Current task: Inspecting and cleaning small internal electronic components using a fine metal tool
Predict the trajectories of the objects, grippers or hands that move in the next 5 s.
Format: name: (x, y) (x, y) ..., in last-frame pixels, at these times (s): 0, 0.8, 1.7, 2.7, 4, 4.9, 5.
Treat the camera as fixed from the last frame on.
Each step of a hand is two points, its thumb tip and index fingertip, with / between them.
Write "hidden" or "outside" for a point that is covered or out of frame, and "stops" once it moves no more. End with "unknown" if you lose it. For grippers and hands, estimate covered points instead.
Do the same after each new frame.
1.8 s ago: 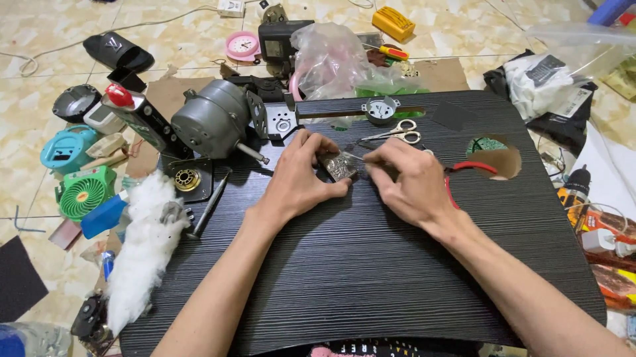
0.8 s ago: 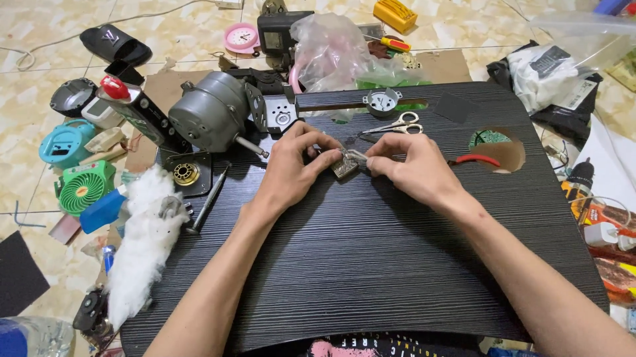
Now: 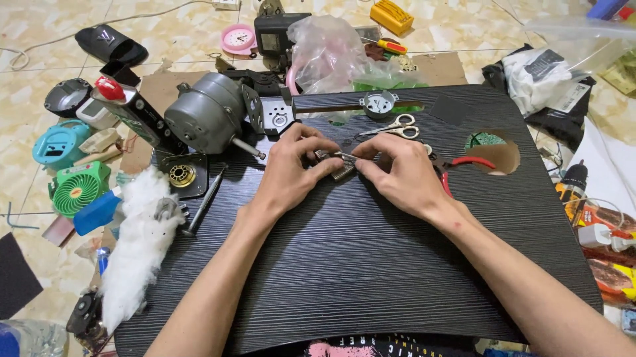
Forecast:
engraved metal lighter case: (341, 167) (336, 161) (336, 161) (334, 148) (287, 159) (313, 160) (314, 159)
thin metal tweezers: (354, 158) (388, 152) (399, 152) (405, 149) (355, 132) (388, 138) (393, 139)
left hand: (341, 162)/(337, 149) (305, 142)/(309, 134) (285, 134)/(277, 117) (351, 173)/(332, 123) (288, 142)/(292, 136) (327, 157)/(328, 148) (326, 156)/(324, 154)
right hand: (360, 161)/(352, 154) (376, 152)/(359, 145) (374, 138)/(363, 145) (380, 144)/(378, 137) (332, 130)/(332, 128) (372, 129)/(357, 122) (379, 125)/(363, 118)

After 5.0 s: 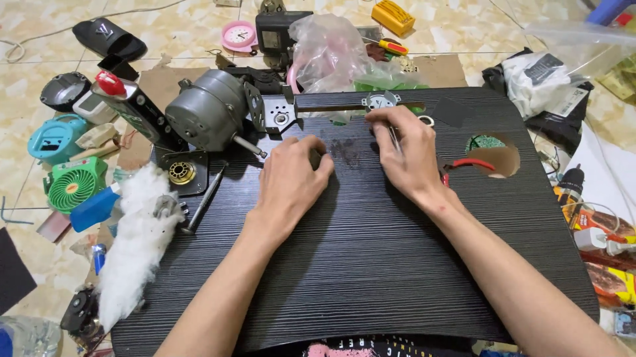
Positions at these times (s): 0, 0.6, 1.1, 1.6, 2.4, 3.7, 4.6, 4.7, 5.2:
engraved metal lighter case: (315, 159) (280, 171) (305, 159) (340, 155) (333, 155) (341, 156) stops
thin metal tweezers: (395, 139) (354, 122) (382, 138) (419, 147) (402, 147) (401, 158) stops
left hand: (327, 155)/(325, 153) (294, 157)/(293, 155) (293, 133)/(303, 130) (334, 150)/(346, 129) (319, 122)/(352, 130) (328, 127)/(352, 138) (325, 128)/(350, 139) stops
right hand: (381, 125)/(365, 117) (334, 110)/(321, 110) (377, 122)/(355, 117) (389, 142)/(383, 135) (377, 150)/(376, 141) (367, 158)/(375, 152) stops

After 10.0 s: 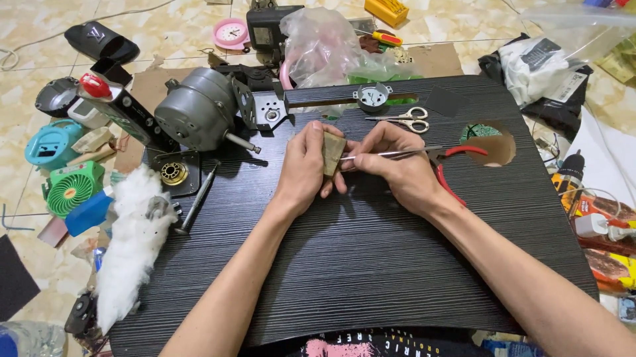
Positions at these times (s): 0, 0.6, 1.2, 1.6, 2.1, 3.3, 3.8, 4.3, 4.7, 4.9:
thin metal tweezers: (391, 154) (397, 144) (391, 149) (391, 151) (393, 150) (397, 141) (397, 144) (412, 136) stops
left hand: (316, 123)/(342, 134) (317, 125)/(342, 136) (315, 124)/(342, 136) (317, 124)/(343, 136) (318, 123)/(346, 135) (319, 125)/(343, 138) (319, 126)/(345, 138) (326, 116)/(347, 132) (348, 131)/(351, 138) (334, 122)/(351, 140)
right hand: (353, 155)/(360, 149) (358, 147)/(364, 142) (352, 154)/(359, 149) (351, 157)/(357, 152) (351, 156)/(358, 150) (357, 143)/(365, 140) (357, 145)/(364, 142) (376, 131)/(381, 129) (379, 130)/(386, 129) (379, 131)/(386, 128)

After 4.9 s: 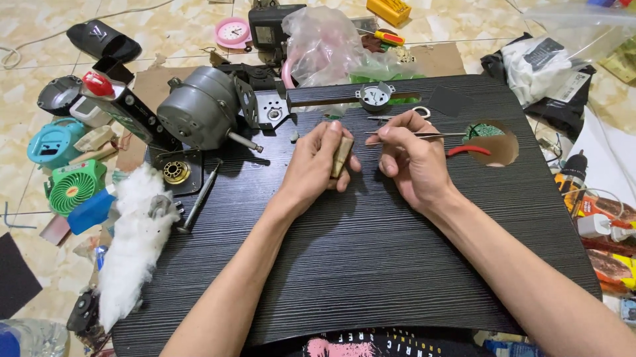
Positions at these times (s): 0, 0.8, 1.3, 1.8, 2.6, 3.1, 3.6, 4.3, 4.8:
engraved metal lighter case: (341, 156) (340, 145) (338, 142) (337, 141) (343, 148) stops
thin metal tweezers: (417, 134) (404, 141) (401, 140) (405, 146) (402, 147) (401, 146) (405, 142) stops
left hand: (335, 121)/(353, 139) (342, 142)/(339, 121) (351, 172)/(335, 117) (342, 153)/(323, 128) (337, 145)/(331, 124) stops
right hand: (381, 130)/(388, 127) (368, 144)/(376, 138) (365, 146)/(372, 138) (370, 146)/(384, 145) (363, 146)/(373, 147) (359, 147)/(368, 147) (364, 140)/(376, 141) stops

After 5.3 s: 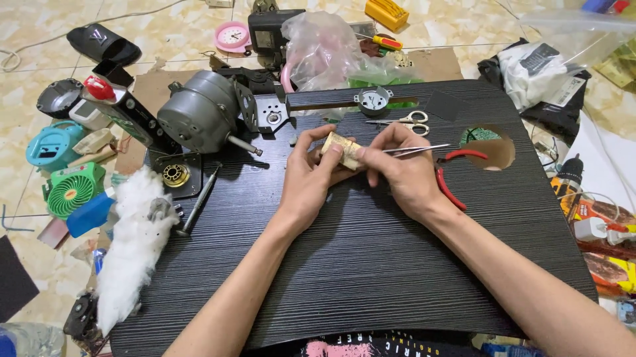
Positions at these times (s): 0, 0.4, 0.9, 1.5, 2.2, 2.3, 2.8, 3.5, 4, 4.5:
thin metal tweezers: (399, 151) (405, 147) (401, 149) (399, 147) (400, 147) (400, 147) (401, 149) (393, 165) (389, 171) (386, 172)
right hand: (354, 151)/(368, 151) (361, 145)/(373, 145) (357, 149)/(370, 149) (357, 147)/(370, 148) (356, 147)/(368, 149) (357, 148)/(369, 149) (363, 155)/(368, 139) (364, 157)/(369, 157) (356, 164)/(364, 165) (354, 168)/(360, 166)

